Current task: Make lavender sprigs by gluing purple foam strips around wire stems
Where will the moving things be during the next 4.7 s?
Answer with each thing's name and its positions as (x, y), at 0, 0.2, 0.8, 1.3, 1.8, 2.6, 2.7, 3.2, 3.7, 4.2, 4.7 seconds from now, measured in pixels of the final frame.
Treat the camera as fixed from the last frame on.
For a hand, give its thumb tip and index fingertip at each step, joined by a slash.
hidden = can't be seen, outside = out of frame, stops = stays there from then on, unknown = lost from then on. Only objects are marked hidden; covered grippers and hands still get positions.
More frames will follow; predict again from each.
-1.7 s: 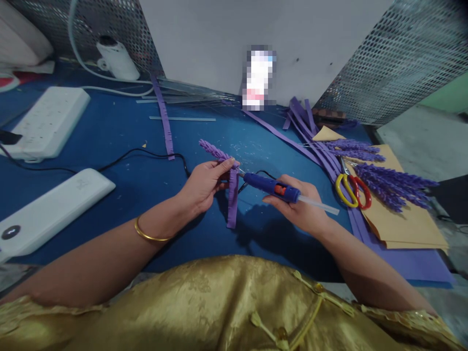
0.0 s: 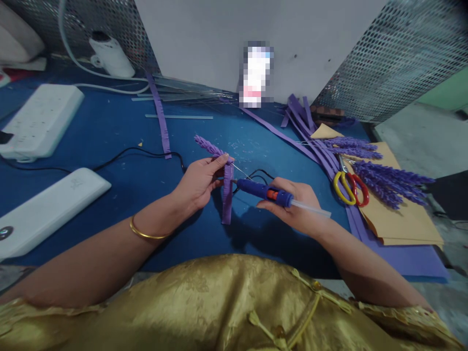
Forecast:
blue hot glue gun: (264, 192) (264, 192) (286, 182) (286, 158) (282, 154) (279, 145) stops
purple foam lavender sprig with wire stem and trailing strip: (221, 155) (220, 154) (220, 155) (228, 159) (229, 161) (249, 176) (250, 177) (259, 149) (259, 161) (265, 163) (261, 168)
left hand: (233, 155)/(232, 160) (233, 154)/(232, 160) (230, 153)/(231, 159) (242, 160)/(240, 165) (241, 162)/(240, 167) (259, 183)/(258, 191) (261, 185)/(258, 194) (271, 163)/(262, 173) (273, 174)/(263, 181) (272, 182)/(270, 184) (268, 188)/(268, 191)
right hand: (256, 205)/(271, 200) (256, 205)/(270, 199) (276, 194)/(279, 191) (287, 159)/(284, 161) (286, 167)/(290, 157) (259, 179)/(250, 177) (255, 181)/(246, 178) (261, 159)/(257, 154) (260, 165)/(257, 162) (266, 164)/(258, 162) (258, 177)/(265, 178)

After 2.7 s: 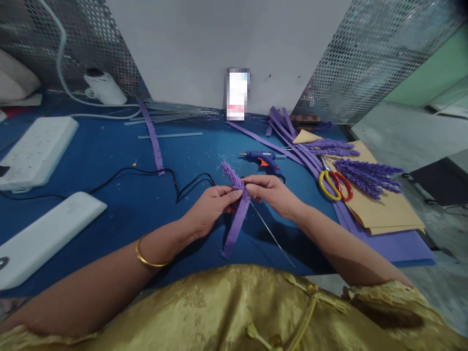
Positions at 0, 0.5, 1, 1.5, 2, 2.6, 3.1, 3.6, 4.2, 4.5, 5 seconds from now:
purple foam lavender sprig with wire stem and trailing strip: (239, 184) (243, 158) (245, 169) (250, 171) (248, 176) (245, 171) (241, 168) (241, 170) (247, 172) (253, 168) (249, 173)
left hand: (248, 191)/(248, 199) (254, 169)/(249, 180) (257, 179)/(251, 187) (258, 187)/(257, 189) (256, 193)/(256, 196) (256, 191)/(255, 192) (255, 188)/(253, 188) (255, 186)/(252, 189) (257, 188)/(256, 188) (256, 186)/(257, 189) (254, 192)/(253, 194)
right hand: (243, 188)/(236, 185) (245, 167)/(242, 163) (245, 173)/(243, 170) (250, 171)/(244, 170) (245, 183)/(252, 184) (237, 179)/(251, 179) (239, 173)/(242, 174) (242, 173)/(242, 170) (251, 181)/(245, 177) (254, 177)/(246, 172) (244, 186)/(249, 182)

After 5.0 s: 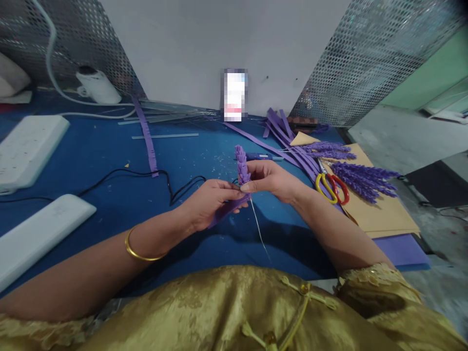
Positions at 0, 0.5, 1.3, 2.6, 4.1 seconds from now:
purple foam lavender sprig with wire stem and trailing strip: (244, 176) (243, 173) (239, 173) (250, 173) (233, 163)
left hand: (249, 196)/(248, 198) (251, 193)/(250, 194) (252, 191)/(250, 193) (254, 189)/(254, 194) (247, 181)/(240, 182)
right hand: (239, 190)/(244, 186) (233, 186)/(244, 182) (235, 177)/(241, 177) (250, 179)/(242, 174) (240, 163)/(243, 168)

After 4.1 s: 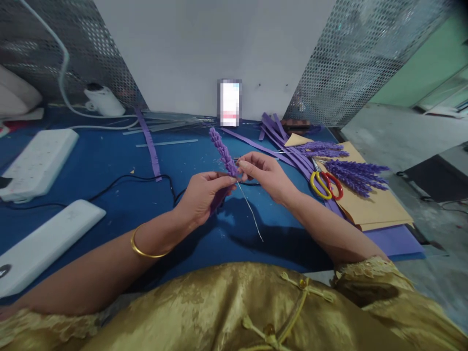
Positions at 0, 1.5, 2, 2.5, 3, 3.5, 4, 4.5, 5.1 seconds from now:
purple foam lavender sprig with wire stem and trailing strip: (230, 164) (219, 176) (217, 180) (215, 182) (215, 178) (216, 177) (227, 187) stops
left hand: (243, 179)/(237, 181) (232, 184)/(231, 187) (237, 193)/(231, 189) (234, 189)/(229, 188) (231, 180)/(233, 185) (230, 179)/(227, 182) (238, 190)/(235, 192) (241, 196)/(236, 194) (241, 197)/(238, 197)
right hand: (236, 164)/(239, 169) (240, 204)/(235, 210) (239, 205)/(237, 210) (240, 205)/(239, 212) (241, 205)/(238, 211) (240, 203)/(238, 207) (238, 204)/(243, 206) (239, 206)/(240, 210) (244, 200)/(242, 200)

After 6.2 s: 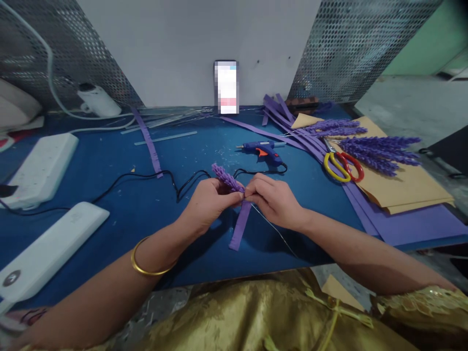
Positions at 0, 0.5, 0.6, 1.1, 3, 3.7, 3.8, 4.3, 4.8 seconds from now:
blue hot glue gun: (260, 150) (260, 150) (260, 150) (260, 150) (269, 141) (280, 162) (266, 177) (257, 181) (256, 182)
purple foam lavender sprig with wire stem and trailing strip: (233, 184) (228, 178) (230, 179) (227, 181) (219, 173) (199, 161) stops
left hand: (248, 197)/(245, 191) (243, 181)/(238, 182) (245, 184)/(241, 183) (249, 188)/(242, 183) (239, 174)/(240, 179) (217, 159)/(218, 161) (218, 158)/(218, 161) (222, 159)/(222, 163) (222, 160)/(223, 164)
right hand: (249, 194)/(248, 200) (246, 190)/(249, 193) (246, 193)/(250, 195) (247, 199)/(247, 198) (282, 149)/(280, 158) (267, 175)/(269, 173) (255, 192)/(261, 185) (248, 196)/(258, 193) (248, 193)/(263, 193)

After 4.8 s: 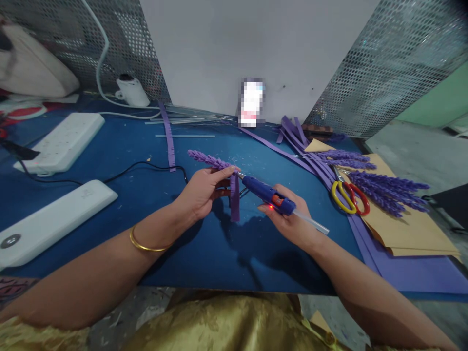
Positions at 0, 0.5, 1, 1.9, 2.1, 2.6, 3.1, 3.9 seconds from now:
blue hot glue gun: (268, 194) (268, 196) (267, 196) (266, 199) (266, 199) (264, 200) (265, 195) (284, 171)
purple foam lavender sprig with wire stem and trailing strip: (219, 164) (219, 164) (218, 162) (215, 160) (214, 159) (212, 159) (210, 159) (208, 161)
left hand: (241, 167)/(239, 170) (239, 165)/(238, 168) (238, 165)/(237, 167) (235, 162)/(234, 164) (233, 161)/(233, 163) (231, 160)/(231, 162) (228, 159)/(229, 161) (226, 159)/(226, 163)
right hand: (259, 203)/(272, 207) (259, 204)/(275, 208) (258, 206)/(276, 209) (257, 208)/(274, 211) (256, 209)/(274, 211) (255, 211)/(273, 213) (258, 204)/(274, 207) (282, 176)/(282, 177)

